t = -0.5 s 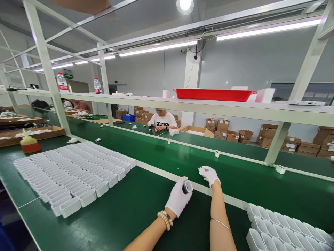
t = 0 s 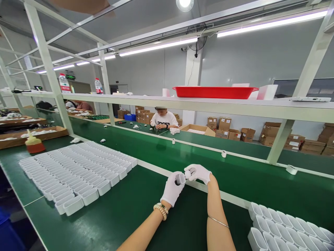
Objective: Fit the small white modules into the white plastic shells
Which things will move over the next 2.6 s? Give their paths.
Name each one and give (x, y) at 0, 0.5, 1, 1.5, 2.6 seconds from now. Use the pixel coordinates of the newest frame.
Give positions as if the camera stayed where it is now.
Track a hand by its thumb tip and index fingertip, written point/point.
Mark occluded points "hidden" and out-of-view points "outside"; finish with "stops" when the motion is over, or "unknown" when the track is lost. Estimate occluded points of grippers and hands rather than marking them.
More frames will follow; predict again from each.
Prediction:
white plastic shell: (180, 179) (180, 179) (185, 181) outside outside
small white module: (188, 174) (188, 174) (212, 203) outside outside
left hand: (183, 182)/(182, 174) (183, 182)/(182, 174) (188, 184)/(185, 175) outside/(237, 241) outside

